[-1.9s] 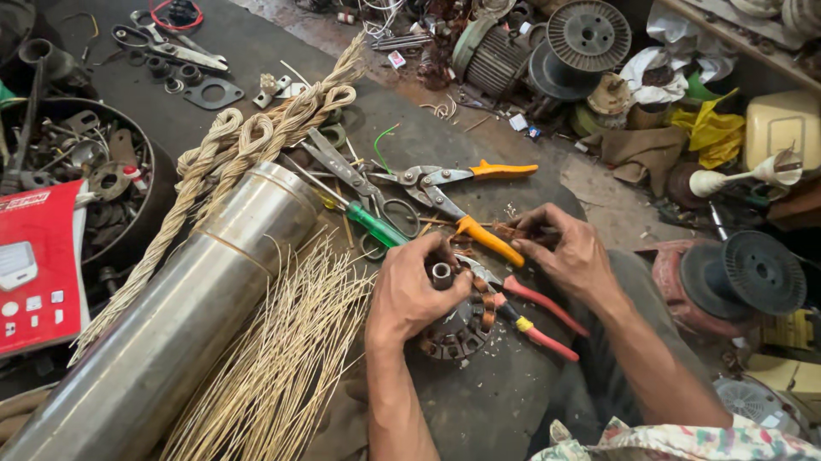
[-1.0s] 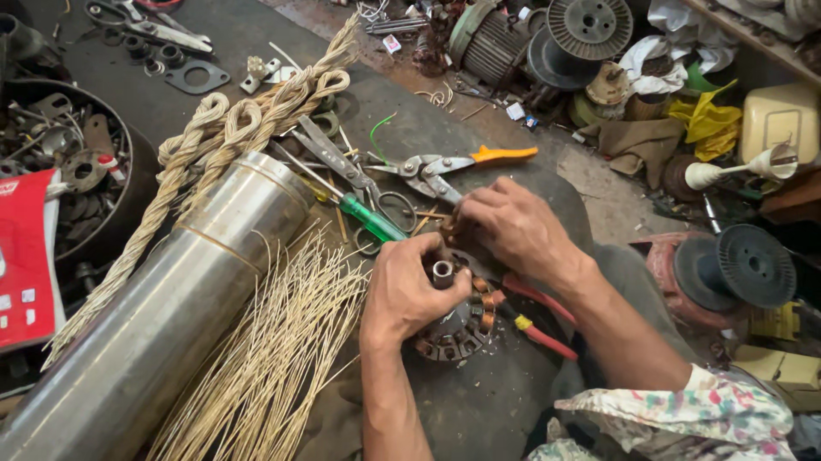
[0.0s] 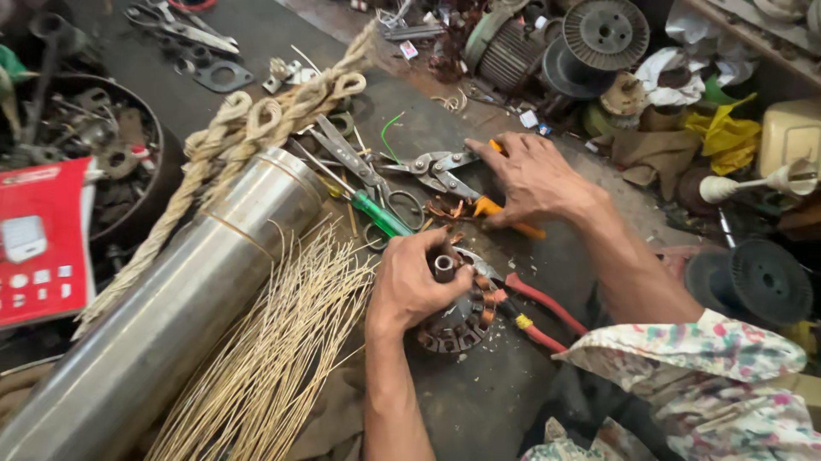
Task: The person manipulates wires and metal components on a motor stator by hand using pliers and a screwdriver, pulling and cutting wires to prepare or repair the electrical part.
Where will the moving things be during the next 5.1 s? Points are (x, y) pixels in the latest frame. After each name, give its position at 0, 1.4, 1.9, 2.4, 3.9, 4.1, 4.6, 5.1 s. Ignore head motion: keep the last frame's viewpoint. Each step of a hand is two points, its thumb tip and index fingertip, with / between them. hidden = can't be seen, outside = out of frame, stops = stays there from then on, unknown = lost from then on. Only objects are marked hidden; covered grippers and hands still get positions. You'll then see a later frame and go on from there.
orange-handled tin snips: (459, 177) (786, 361) (623, 394) (588, 392) (570, 403) (567, 401) (567, 397) (558, 386)
left hand: (467, 269)/(446, 260) (450, 289)/(453, 260) (489, 293)/(459, 246) (495, 292)/(459, 240) (471, 264)/(451, 245) stops
right hand: (490, 223)/(470, 138) (798, 374)/(706, 338) (634, 421)/(602, 365) (599, 393)/(570, 353) (574, 410)/(541, 370) (575, 410)/(546, 367) (568, 410)/(543, 382) (550, 401)/(554, 393)

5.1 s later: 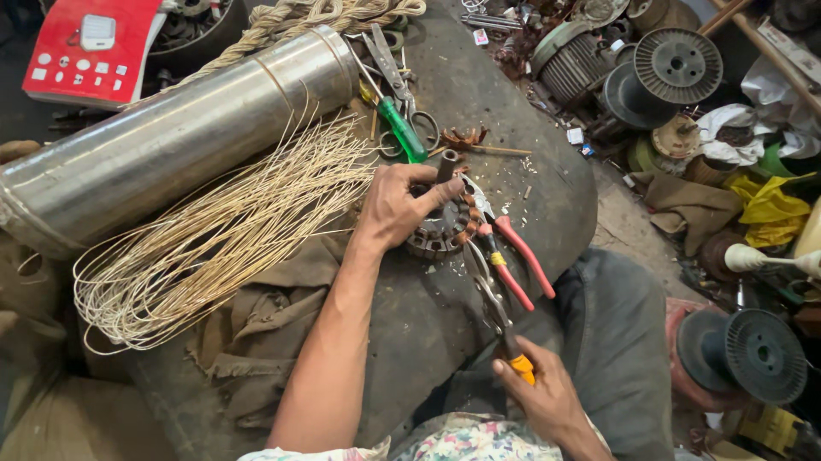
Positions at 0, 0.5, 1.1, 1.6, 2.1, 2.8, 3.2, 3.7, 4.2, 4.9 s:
left hand: (460, 186)/(447, 186) (460, 186)/(451, 178) (457, 187)/(448, 180) (457, 186)/(447, 180) (455, 183)/(456, 193) (454, 182)/(457, 192) (451, 182)/(453, 144) (450, 182)/(456, 154) (444, 177)/(450, 137) (446, 182)/(454, 140)
right hand: (497, 365)/(503, 364) (513, 372)/(495, 370) (499, 375)/(497, 367) (504, 373)/(493, 372) (502, 363)/(520, 346) (521, 386)/(504, 382) (496, 367)/(490, 354) (515, 378)/(527, 344) (505, 363)/(512, 344) (530, 382)/(510, 358)

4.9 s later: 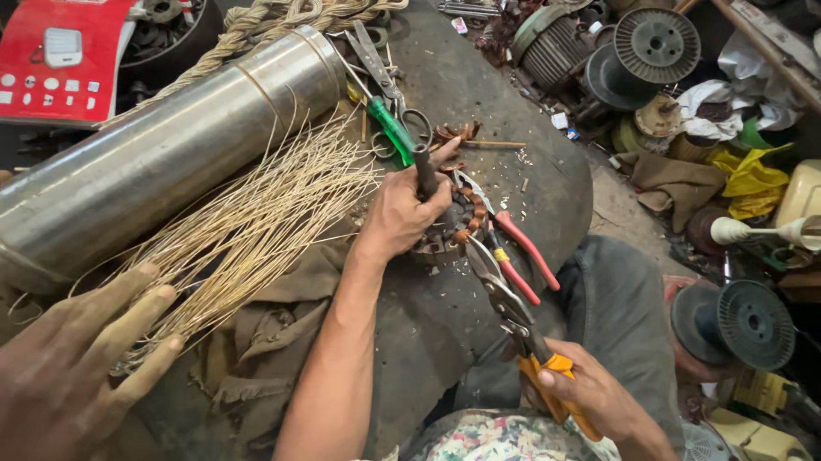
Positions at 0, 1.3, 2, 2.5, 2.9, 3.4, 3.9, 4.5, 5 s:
motor stator with shaft and copper coils: (445, 225) (448, 229) (453, 235) (461, 244) (455, 239) stops
orange-handled tin snips: (526, 338) (525, 337) (527, 345) (537, 340) (576, 348) (551, 367) (549, 368) (523, 362) (528, 367)
left hand: (449, 183)/(454, 138) (454, 189)/(460, 159) (458, 199)/(472, 149) (477, 217)/(495, 172) (471, 189)/(478, 162) (465, 189)/(476, 165) (474, 199)/(483, 167) (466, 187)/(473, 161) (467, 188)/(474, 162)
right hand: (543, 377)/(520, 353) (536, 377)/(527, 375) (540, 388)/(518, 368) (567, 340)/(509, 372) (589, 385)/(567, 366) (560, 408)/(546, 392) (568, 410)/(556, 371) (521, 400)/(519, 388) (537, 408)/(539, 356)

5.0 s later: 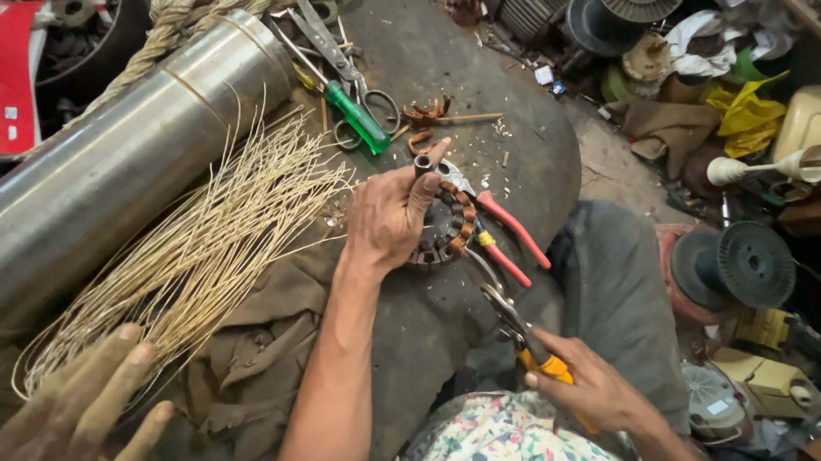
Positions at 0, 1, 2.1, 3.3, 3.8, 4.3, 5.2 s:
orange-handled tin snips: (526, 343) (555, 346) (525, 334) (537, 342) (538, 341) (560, 340) (520, 337)
left hand: (438, 175)/(445, 143) (446, 181)/(449, 144) (443, 174)/(447, 144) (437, 176)/(440, 141) (437, 176)/(441, 145) (440, 176)/(441, 143) (439, 171)/(442, 165)
right hand: (538, 384)/(536, 330) (570, 383)/(552, 345) (519, 363)/(527, 330) (534, 382)/(527, 369) (547, 384)/(548, 332) (567, 370)/(571, 383) (513, 370)/(524, 346)

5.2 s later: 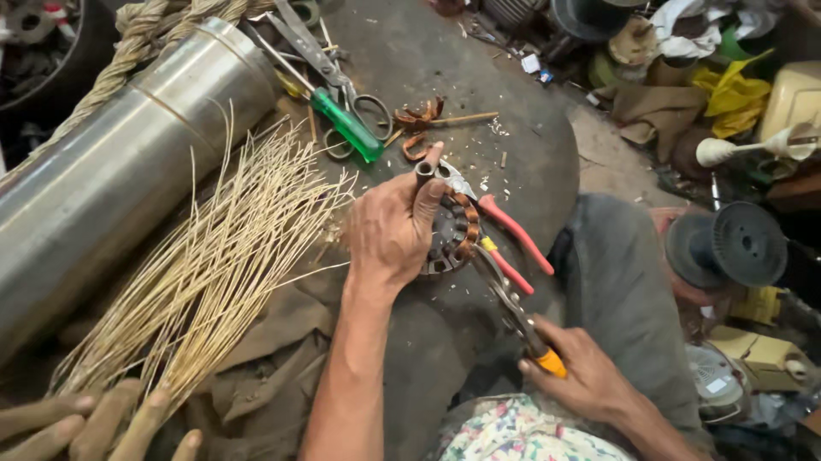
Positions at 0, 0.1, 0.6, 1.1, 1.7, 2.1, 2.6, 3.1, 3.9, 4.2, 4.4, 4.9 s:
orange-handled tin snips: (526, 333) (538, 338) (560, 346) (562, 344) (540, 344) (565, 356) (563, 348) (533, 338) (583, 336) (555, 341) (539, 329) (575, 341)
left hand: (444, 178)/(443, 168) (442, 180)/(443, 160) (446, 182)/(443, 154) (446, 185)/(442, 146) (450, 184)/(444, 142) (455, 191)/(449, 149) (450, 186)/(448, 144) (448, 182)/(445, 149) stops
right hand: (522, 367)/(530, 342) (545, 378)/(543, 323) (569, 386)/(566, 383) (575, 386)/(564, 354) (545, 389)/(544, 330) (577, 401)/(562, 379) (569, 392)/(552, 349) (535, 379)/(535, 334) (602, 377)/(601, 373) (562, 385)/(560, 366) (538, 366)/(545, 341) (599, 392)/(585, 347)

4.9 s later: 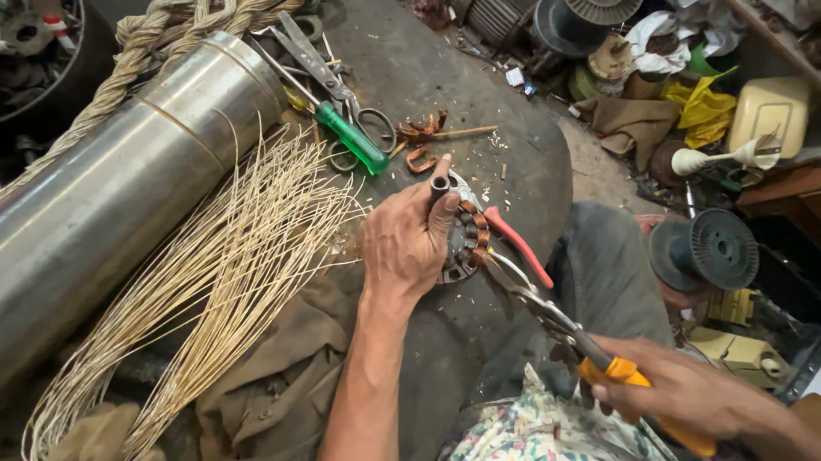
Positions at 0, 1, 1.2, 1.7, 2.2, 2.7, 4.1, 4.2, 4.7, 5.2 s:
orange-handled tin snips: (577, 343) (538, 328) (561, 329) (534, 184) (512, 177) stops
green-handled screwdriver: (332, 120) (332, 120) (332, 120) (332, 120) (332, 120) (410, 112) (584, 335) (587, 327) (542, 338) (513, 353)
left hand: (458, 192)/(448, 153) (461, 191)/(448, 149) (462, 189)/(449, 155) (454, 197)/(447, 150) (457, 192)/(453, 167) (460, 193)/(447, 191) (450, 194)/(447, 168) (446, 199)/(445, 165) (445, 197)/(442, 149) (444, 190)/(431, 147)
right hand: (603, 392)/(586, 349) (534, 362)/(541, 340) (559, 370)/(556, 335) (538, 232)/(567, 163) (456, 170)/(439, 124) (445, 129)/(437, 107) (577, 364)/(557, 302) (577, 345)/(554, 293) (535, 356)/(513, 296) (500, 366)/(486, 290)

